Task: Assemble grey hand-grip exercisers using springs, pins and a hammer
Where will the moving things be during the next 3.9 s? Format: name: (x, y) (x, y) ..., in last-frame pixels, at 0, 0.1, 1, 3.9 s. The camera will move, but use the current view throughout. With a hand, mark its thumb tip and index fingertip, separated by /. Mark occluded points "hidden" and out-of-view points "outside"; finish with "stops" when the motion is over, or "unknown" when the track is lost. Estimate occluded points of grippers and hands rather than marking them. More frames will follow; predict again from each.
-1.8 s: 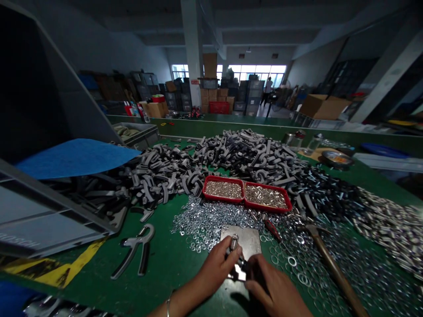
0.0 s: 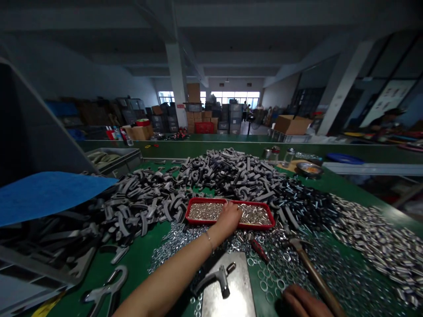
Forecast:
grey and black grip handle with spring and knob: (215, 278) (215, 278) (217, 274) outside
wooden-handled claw hammer: (315, 275) (312, 277) (287, 300) (269, 295)
left hand: (239, 219)/(242, 220) (243, 214)/(242, 212) (217, 258)/(218, 259) (214, 301)/(224, 280)

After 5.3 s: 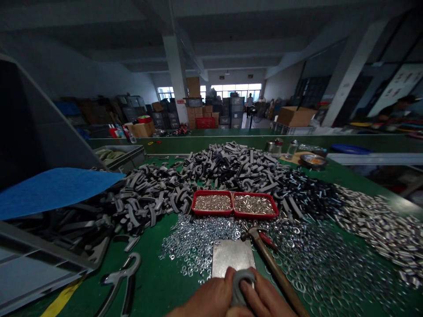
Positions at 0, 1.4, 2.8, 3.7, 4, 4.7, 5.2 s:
grey and black grip handle with spring and knob: hidden (235, 276) (232, 268) (220, 281) (222, 272) (220, 268) (221, 267)
grey and black hooked grip handle: (239, 293) (228, 258) (227, 250) (231, 265) stops
wooden-handled claw hammer: (274, 269) (274, 269) (274, 269) (279, 281) stops
red-handled screwdriver: (266, 240) (266, 240) (266, 240) (266, 240) (262, 237) (241, 236) (241, 237)
left hand: (243, 309)/(237, 279) (237, 232)/(238, 234) (230, 277)/(237, 258) (230, 261)/(226, 238) (223, 272)/(224, 258) (225, 275)/(225, 255) (226, 275)/(225, 254)
right hand: (242, 286)/(235, 281) (246, 201)/(247, 197) (263, 253)/(262, 247) (274, 258)/(275, 269) (264, 239)/(270, 243) (236, 238)/(236, 241) (235, 240)/(234, 243)

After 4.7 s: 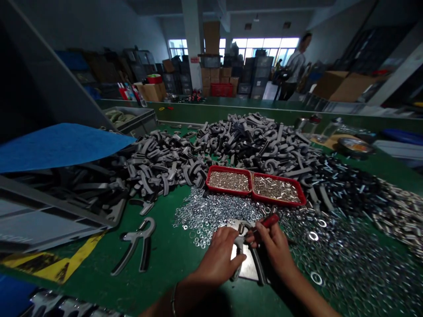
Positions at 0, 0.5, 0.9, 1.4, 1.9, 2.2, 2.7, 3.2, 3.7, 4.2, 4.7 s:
grey and black grip handle with spring and knob: (239, 251) (239, 250) (239, 250) (239, 250) (239, 249) (239, 249) (240, 249) (237, 252) (241, 247) (240, 256) (242, 267)
grey and black hooked grip handle: (254, 252) (253, 250) (254, 251) (254, 253) (255, 252) (256, 260) (255, 253) (257, 265) (254, 251) (256, 253) (257, 257)
red-handled screwdriver: (266, 224) (265, 225) (264, 209) (276, 223) (266, 225) (250, 213) (262, 218) (247, 226) (303, 221) (294, 224) (289, 226)
left hand: (242, 257)/(243, 238) (243, 257)/(242, 236) (244, 258)/(244, 238) (242, 251)/(241, 236) (243, 252)/(241, 238) (242, 255)/(241, 239) (243, 256)/(242, 239) (243, 254)/(239, 238) (245, 258)/(243, 239) (248, 243)/(247, 238) (251, 246)/(247, 245)
right hand: (259, 225)/(258, 227) (257, 227)/(256, 229) (262, 202)/(258, 209) (269, 222)/(269, 224) (256, 227)/(257, 230) (244, 219)/(246, 222) (255, 221)/(254, 226) (242, 232)/(244, 231) (298, 224)/(285, 234) (290, 234)/(289, 222) (260, 248)/(253, 236)

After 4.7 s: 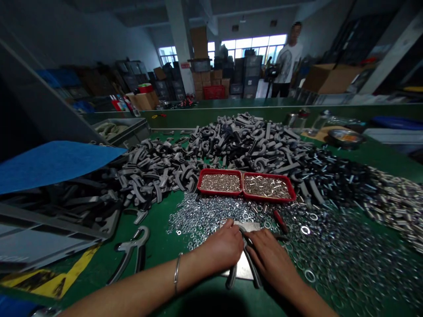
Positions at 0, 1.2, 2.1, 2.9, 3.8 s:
grey and black grip handle with spring and knob: (234, 268) (233, 258) stops
left hand: (242, 246)/(238, 245) (218, 182)/(215, 176) (214, 237)/(214, 237) (235, 244)/(235, 246) (235, 251)/(237, 248)
right hand: (250, 248)/(243, 236) (230, 184)/(233, 185) (240, 245)/(242, 249) (268, 265)/(257, 249) (298, 285)/(292, 288)

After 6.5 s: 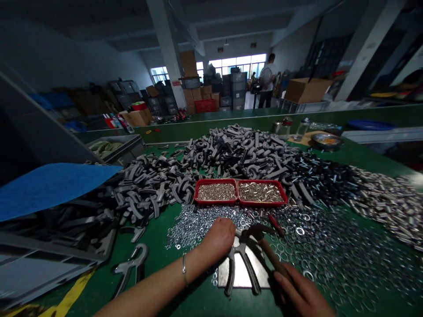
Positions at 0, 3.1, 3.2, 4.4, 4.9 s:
grey and black grip handle with spring and knob: (232, 262) (112, 284) stops
grey and black hooked grip handle: (247, 259) (133, 272) stops
wooden-handled claw hammer: (278, 266) (315, 259) stops
left hand: (233, 234)/(233, 235) (195, 258)/(200, 256) (199, 254)/(201, 252) unknown
right hand: (275, 272)/(273, 280) (330, 200)/(334, 203) (316, 202)/(317, 204) unknown

